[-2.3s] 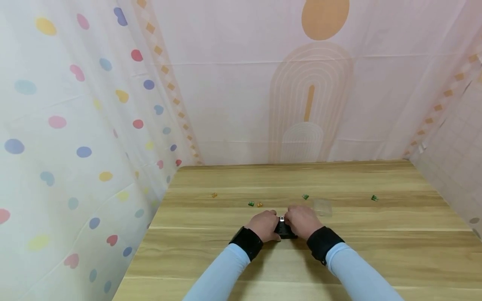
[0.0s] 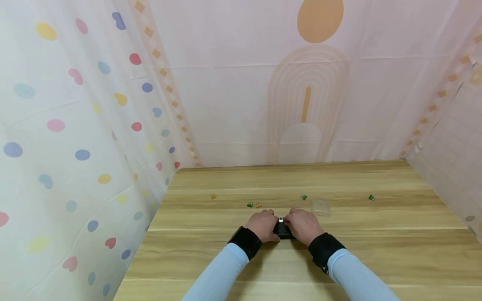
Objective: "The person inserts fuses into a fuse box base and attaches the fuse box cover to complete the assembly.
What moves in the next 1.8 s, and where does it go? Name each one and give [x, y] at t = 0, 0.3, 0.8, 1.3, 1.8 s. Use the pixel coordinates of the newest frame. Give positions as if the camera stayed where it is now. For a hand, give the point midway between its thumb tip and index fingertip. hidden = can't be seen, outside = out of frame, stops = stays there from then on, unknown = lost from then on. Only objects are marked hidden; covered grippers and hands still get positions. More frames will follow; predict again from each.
right hand: [274, 222] [274, 222] [282, 214] [304, 207] [322, 207]

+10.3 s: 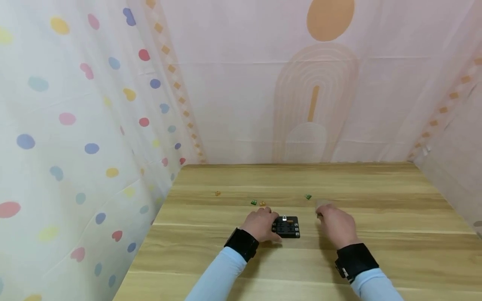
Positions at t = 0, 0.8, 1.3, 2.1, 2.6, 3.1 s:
small green blade fuse: [319, 216] [304, 218] [298, 217] [294, 218] hidden hidden
right hand: [306, 215] [292, 216] [286, 215] [282, 217] [281, 220] [279, 223]

